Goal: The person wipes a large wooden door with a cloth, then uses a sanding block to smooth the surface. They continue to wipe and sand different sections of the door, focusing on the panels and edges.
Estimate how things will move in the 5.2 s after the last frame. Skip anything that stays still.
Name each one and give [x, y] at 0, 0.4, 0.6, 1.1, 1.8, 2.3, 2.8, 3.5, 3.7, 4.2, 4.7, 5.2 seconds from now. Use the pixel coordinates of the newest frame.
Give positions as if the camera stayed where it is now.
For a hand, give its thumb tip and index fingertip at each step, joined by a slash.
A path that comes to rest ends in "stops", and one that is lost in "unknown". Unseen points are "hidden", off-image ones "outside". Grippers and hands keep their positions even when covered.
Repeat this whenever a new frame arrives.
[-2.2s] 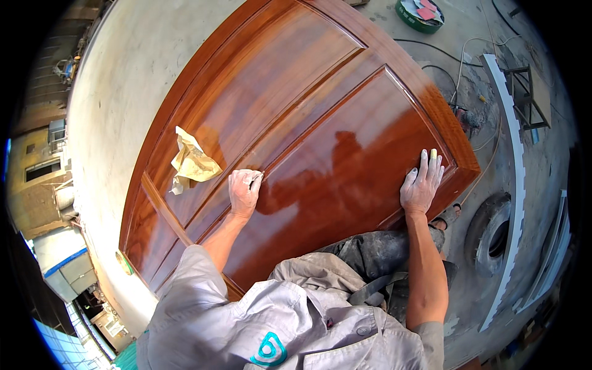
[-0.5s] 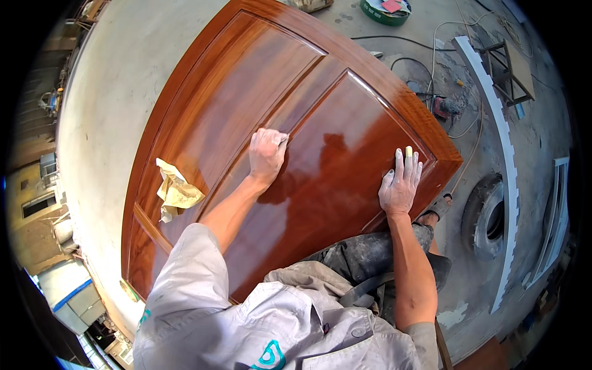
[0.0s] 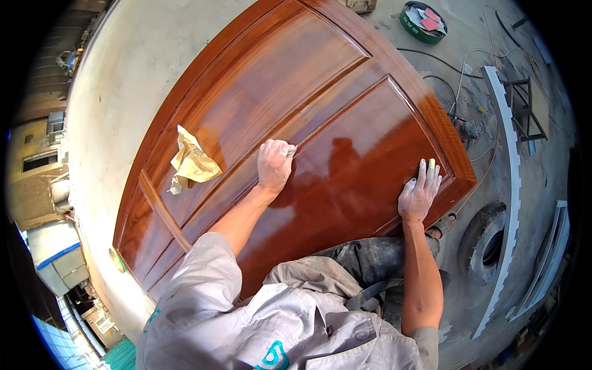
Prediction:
small gray sanding block: [290, 150] [240, 164] [238, 165] [280, 122] [358, 51] [230, 171] [232, 169] [231, 169] [236, 161] [239, 157] [293, 109] [343, 62]
left hand: [292, 151]/[290, 151] [239, 164]/[239, 163] [241, 163]/[240, 161] [284, 121]/[283, 121] [361, 53]/[357, 52] [232, 173]/[232, 171] [231, 172]/[230, 166] [233, 169]/[232, 166] [236, 164]/[236, 162] [240, 158]/[240, 156] [295, 109]/[295, 108] [340, 63]/[339, 64]

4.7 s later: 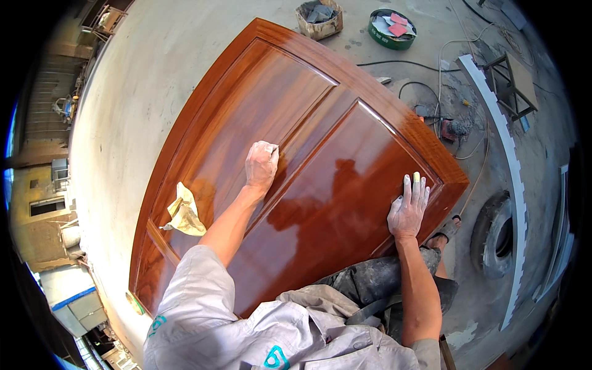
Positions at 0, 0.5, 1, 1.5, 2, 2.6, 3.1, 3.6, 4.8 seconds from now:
small gray sanding block: [275, 150] [316, 93] [316, 73] [319, 75] [331, 86] [296, 67] [311, 75] [317, 79] [289, 91]
left hand: [277, 150]/[276, 149] [312, 95]/[311, 97] [309, 77]/[314, 75] [313, 78]/[318, 75] [323, 86]/[329, 84] [293, 70]/[295, 68] [305, 77]/[310, 75] [310, 82]/[314, 80] [275, 82]/[267, 79]
right hand: [401, 200]/[408, 176] [395, 203]/[403, 178] [394, 204]/[402, 178] [393, 205]/[401, 179] [392, 204]/[402, 178] [393, 205]/[401, 179] [394, 204]/[402, 179] [393, 204]/[402, 178] [386, 201]/[399, 175]

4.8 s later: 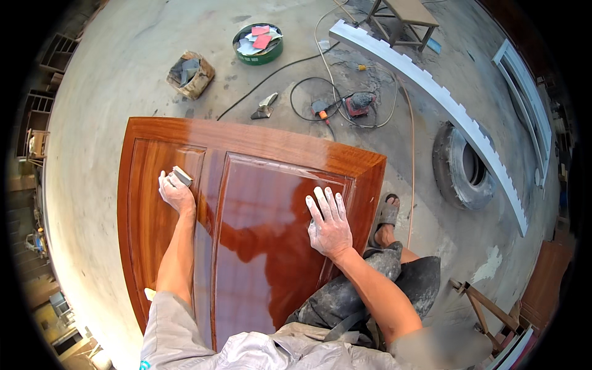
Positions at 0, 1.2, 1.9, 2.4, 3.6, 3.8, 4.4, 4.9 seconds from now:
gray and pale yellow sandpaper piece: [268, 100] [271, 103] [320, 87] [369, 152] [312, 296] [314, 299] [329, 268] [334, 254]
left hand: [170, 172]/[165, 171] [185, 182]/[170, 177] [182, 186]/[167, 178] [177, 175]/[164, 172] [308, 274]/[314, 267] [308, 275]/[314, 273] [235, 188]/[232, 175] [217, 182]/[207, 168]
right hand: [314, 225]/[309, 197] [279, 109]/[284, 101] [326, 91]/[315, 97] [359, 138]/[339, 143] [327, 279]/[320, 264] [319, 286]/[315, 268] [328, 268]/[334, 245] [336, 260]/[342, 233]

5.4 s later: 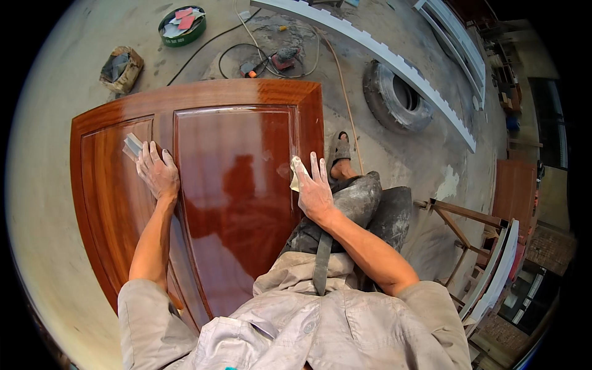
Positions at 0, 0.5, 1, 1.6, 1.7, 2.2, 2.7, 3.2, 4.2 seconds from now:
gray and pale yellow sandpaper piece: [295, 175] [295, 138] [295, 140] [290, 188] [289, 191] [290, 177] [289, 134] [293, 156] [287, 120]
left hand: [164, 152]/[151, 142] [164, 156]/[151, 146] [166, 153]/[153, 142] [163, 151]/[151, 140] [161, 152]/[149, 141] [162, 154]/[150, 144] [164, 156]/[151, 145] [163, 156]/[150, 145] [162, 165]/[150, 150]
right hand: [305, 186]/[297, 159] [304, 147]/[296, 123] [302, 154]/[300, 126] [295, 200]/[294, 173] [295, 203]/[293, 177] [295, 191]/[294, 166] [295, 149]/[293, 122] [301, 168]/[296, 137] [299, 124]/[277, 115]

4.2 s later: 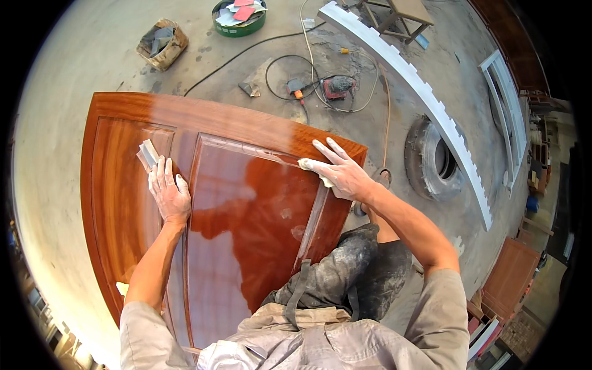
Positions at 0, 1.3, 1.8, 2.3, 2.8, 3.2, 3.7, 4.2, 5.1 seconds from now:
gray and pale yellow sandpaper piece: [319, 173] [224, 147] [228, 150] [270, 164] [304, 171] [238, 152] [217, 145] [215, 141] [337, 180]
right hand: [330, 179]/[310, 166] [238, 150]/[212, 137] [249, 153]/[222, 140] [282, 168]/[261, 153] [312, 174]/[288, 158] [245, 158]/[225, 143] [229, 151]/[210, 138] [228, 152]/[211, 140] [338, 182]/[322, 165]

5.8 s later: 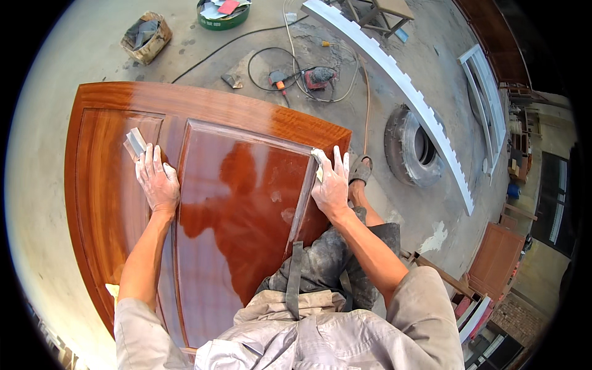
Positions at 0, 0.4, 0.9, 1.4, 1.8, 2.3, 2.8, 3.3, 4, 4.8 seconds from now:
gray and pale yellow sandpaper piece: [319, 166] [315, 177] [312, 164] [329, 173] [328, 155] [315, 154] [288, 150] [286, 149] [225, 134] [211, 126]
right hand: [322, 175]/[322, 153] [318, 182]/[316, 159] [317, 167]/[300, 151] [325, 179]/[327, 153] [333, 154]/[327, 127] [309, 154]/[312, 150] [285, 148]/[287, 145] [274, 145]/[277, 143] [218, 129]/[220, 128] [207, 124]/[212, 122]

